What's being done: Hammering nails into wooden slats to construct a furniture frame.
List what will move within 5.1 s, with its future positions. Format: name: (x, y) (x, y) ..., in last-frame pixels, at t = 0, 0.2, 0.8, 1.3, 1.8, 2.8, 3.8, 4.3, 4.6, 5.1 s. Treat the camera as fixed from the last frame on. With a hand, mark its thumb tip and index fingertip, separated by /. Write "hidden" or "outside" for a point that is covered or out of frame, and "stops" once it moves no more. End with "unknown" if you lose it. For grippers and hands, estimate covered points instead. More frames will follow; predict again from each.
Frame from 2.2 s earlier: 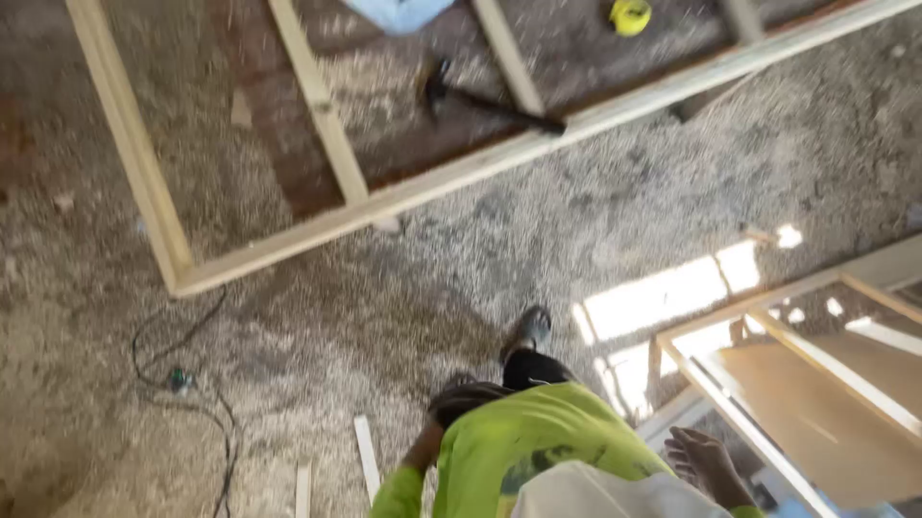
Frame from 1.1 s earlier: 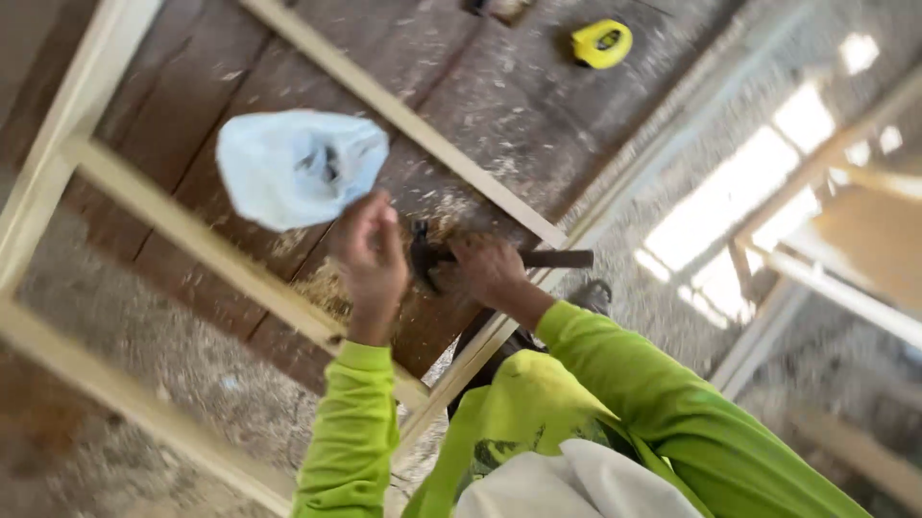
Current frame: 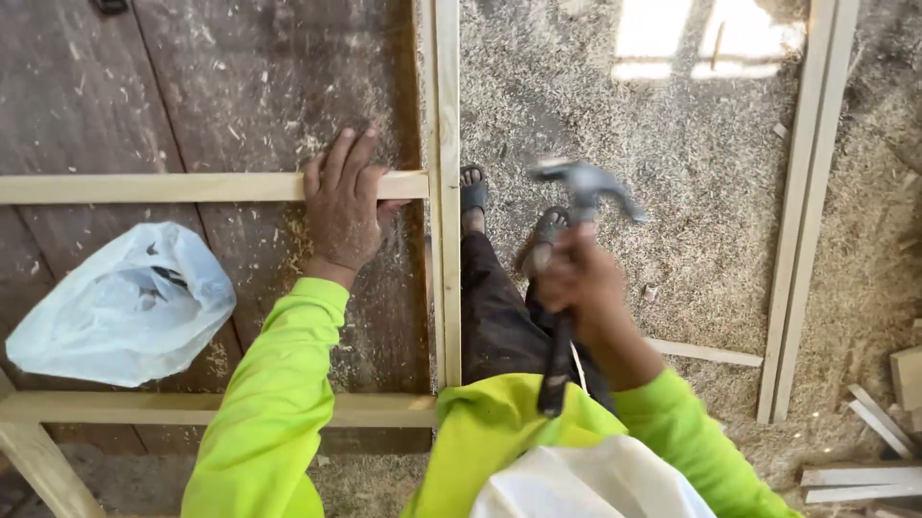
black claw hammer: (571, 273) (677, 268) (540, 276) (597, 273) (629, 284) (625, 294) (621, 313) (614, 323) (631, 300) (565, 270)
left hand: (407, 190)/(382, 166) (406, 192)/(379, 169) (401, 191)/(374, 168) (381, 208)/(326, 156) (173, 278)/(179, 284) (177, 335)/(177, 334) (513, 214)/(513, 209) (471, 174)/(473, 168) (464, 174)/(465, 165) (459, 172)/(468, 171)
right hand: (592, 225)/(575, 248) (675, 231)/(655, 240) (531, 232)/(524, 267) (578, 225)/(565, 255) (623, 240)/(608, 271) (617, 246)/(604, 274) (600, 301)/(602, 312) (639, 292)/(615, 298) (668, 266)/(636, 274) (596, 223)/(575, 243)

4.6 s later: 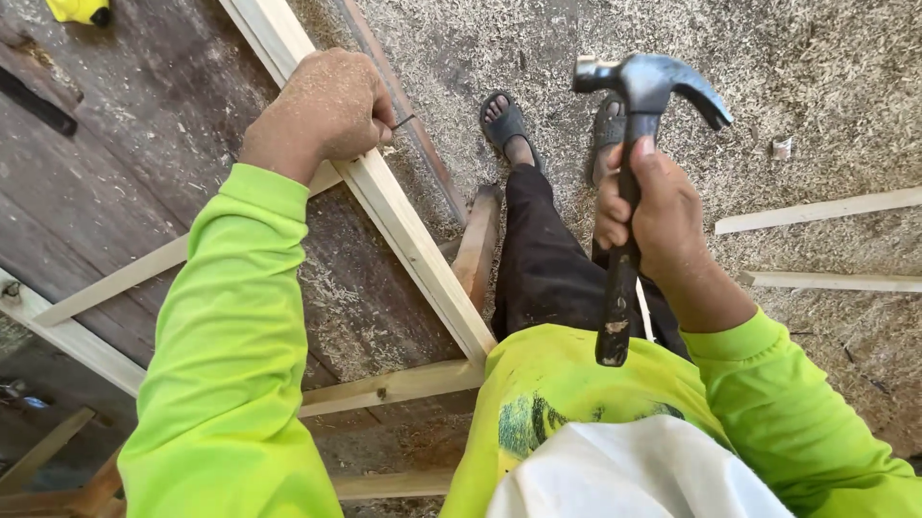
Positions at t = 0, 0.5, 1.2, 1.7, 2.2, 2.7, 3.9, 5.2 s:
black claw hammer: (630, 199) (528, 193) (613, 172) (346, 268) (336, 222) (534, 186) (620, 161) (504, 196)
thin steel nail: (401, 124) (399, 129) (364, 143) (364, 143) (364, 143) (364, 143) (364, 143) hidden
left hand: (384, 134)/(383, 124) (378, 135)/(388, 129) (319, 128)/(314, 122) (313, 188)/(273, 182) (317, 187)/(277, 184) (315, 191)/(267, 181) (324, 183)/(275, 163) (332, 183)/(286, 165)
right hand: (644, 142)/(610, 168) (525, 129)/(513, 162) (595, 122)/(588, 149) (321, 272)/(329, 251) (309, 212)/(336, 201) (526, 125)/(516, 176) (627, 75)/(607, 128) (502, 120)/(487, 167)

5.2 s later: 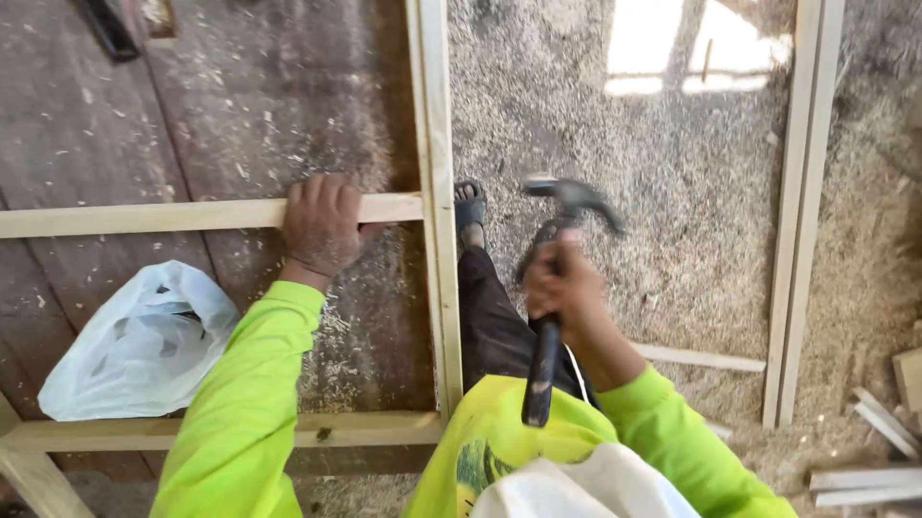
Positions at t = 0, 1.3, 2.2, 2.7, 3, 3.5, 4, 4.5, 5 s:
black claw hammer: (556, 288) (572, 308) (490, 332) (518, 279) (543, 297) (530, 282) (589, 285) (626, 287) (676, 228)
left hand: (392, 222)/(350, 190) (384, 224)/(338, 203) (377, 224)/(339, 206) (384, 226)/(337, 205) (380, 222)/(338, 205) (381, 217)/(338, 189) (368, 232)/(318, 194) (187, 306)/(185, 311) (200, 291)/(204, 300)
right hand: (573, 234)/(550, 262) (603, 239)/(579, 266) (566, 264)/(545, 289) (518, 239)/(510, 277) (560, 234)/(545, 263) (533, 229)/(520, 264) (578, 228)/(567, 264) (638, 222)/(621, 258) (693, 162)/(673, 200)

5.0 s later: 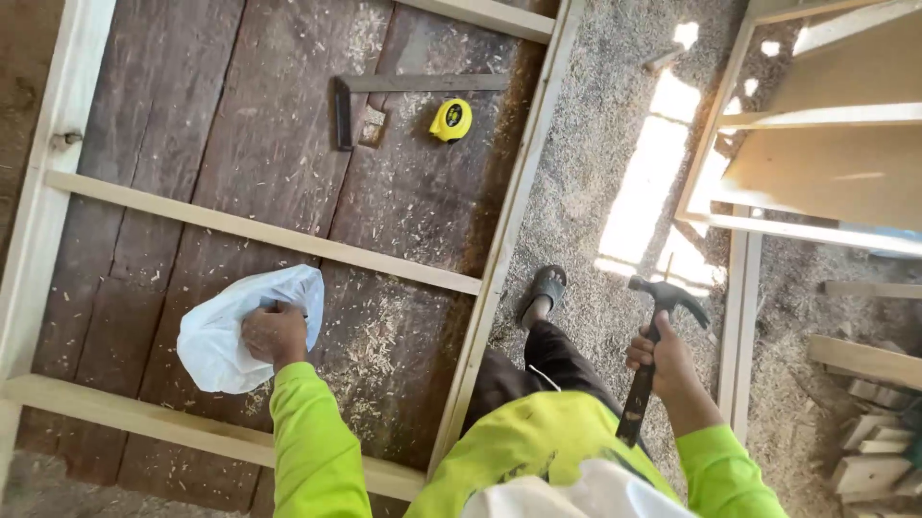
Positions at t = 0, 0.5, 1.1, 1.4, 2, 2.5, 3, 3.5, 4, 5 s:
black claw hammer: (650, 353) (757, 283) (684, 143) (673, 104) (675, 178) (721, 164) (704, 127) (728, 95) (659, 74) (741, 88)
thin steel nail: hidden hidden hidden hidden hidden (612, 19) (596, 29) (592, 32) (593, 32) (600, 17)
left hand: (286, 302)/(282, 311) (293, 302)/(280, 312) (292, 235)/(289, 239) outside (597, 17)/(590, 16) (600, 21)/(590, 19) (585, 28)/(583, 26) (580, 31)/(579, 28) (581, 30)/(580, 31) (514, 32)/(522, 2)
right hand: (664, 312)/(649, 333) (773, 241)/(762, 262) (686, 105)/(683, 126) (670, 72)/(667, 94) (667, 155)/(664, 172) (729, 146)/(712, 158) (720, 113)/(698, 118) (753, 80)/(721, 85) (666, 53)/(652, 65) (769, 64)/(741, 76)

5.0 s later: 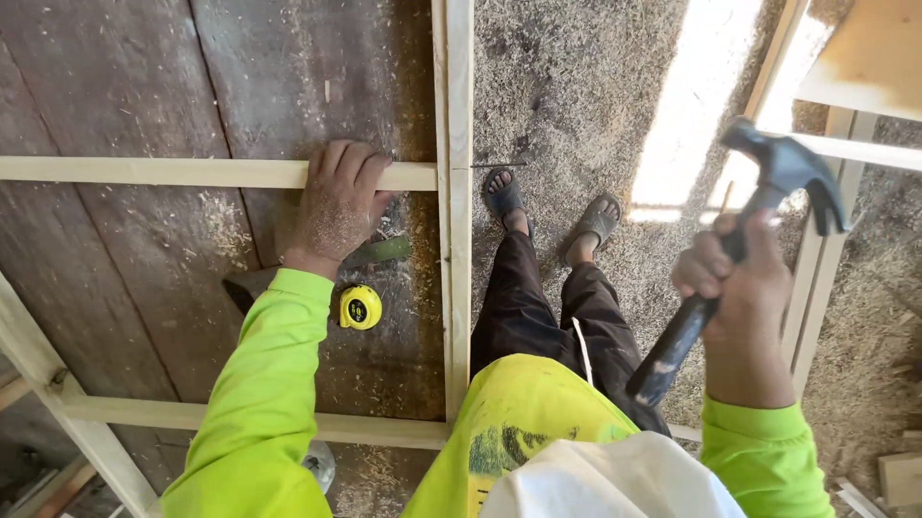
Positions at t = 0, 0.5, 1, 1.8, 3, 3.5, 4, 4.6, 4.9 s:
black claw hammer: (728, 256) (654, 275) (724, 256) (660, 292) (539, 277) (603, 268) (540, 250) (434, 142) (314, 161)
left hand: (390, 198)/(384, 163) (394, 181)/(388, 148) (396, 179)/(386, 147) (391, 172)/(385, 142) (403, 178)/(380, 153) (394, 183)/(370, 153) (387, 160)/(358, 133) (375, 277)/(342, 245) (433, 290)/(379, 273)
right hand: (782, 210)/(729, 236) (685, 225)/(645, 250) (737, 213)/(696, 240) (685, 219)/(669, 240) (557, 240)/(545, 261) (632, 223)/(595, 251) (546, 231)/(531, 250) (422, 163)/(438, 137) (286, 174)/(265, 146)

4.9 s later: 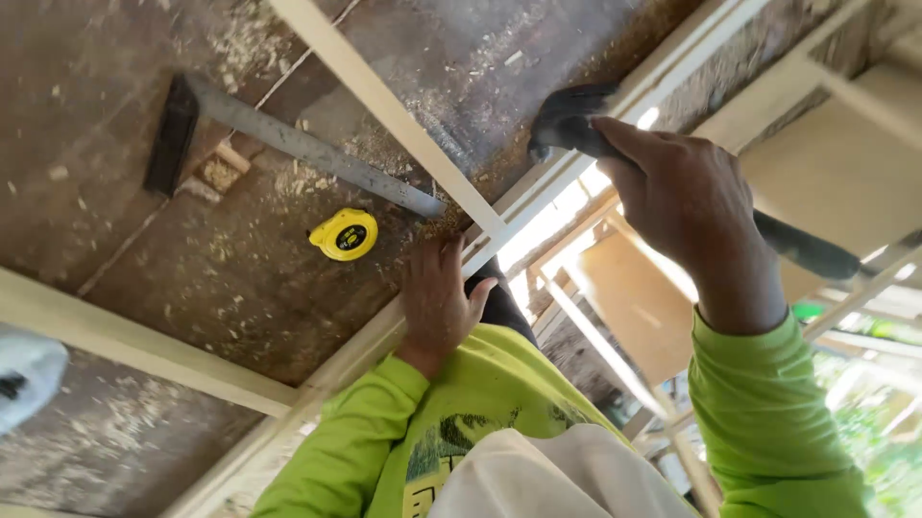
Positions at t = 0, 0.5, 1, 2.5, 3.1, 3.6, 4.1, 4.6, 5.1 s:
black claw hammer: (684, 184) outside outside (647, 295) (577, 324) (602, 345) (630, 341) (667, 341) (642, 345)
thin pale wooden slat: (346, 65) (346, 65) (346, 65) (346, 65) (346, 65) outside (540, 145) (580, 299) (538, 320)
left hand: (493, 274)/(462, 231) (505, 236)/(481, 230) (505, 237)/(484, 233) (496, 267)/(484, 229) (502, 276)/(492, 233) (404, 76)/(381, 101) (461, 305)/(453, 277) (500, 372)/(489, 334) (516, 349)/(496, 305)
right hand: (607, 148)/(603, 111) outside outside (647, 298)/(625, 299) (573, 323)/(566, 313) (599, 340)/(591, 332) (634, 325)/(627, 320) (665, 321)/(657, 313) (638, 332)/(631, 320)

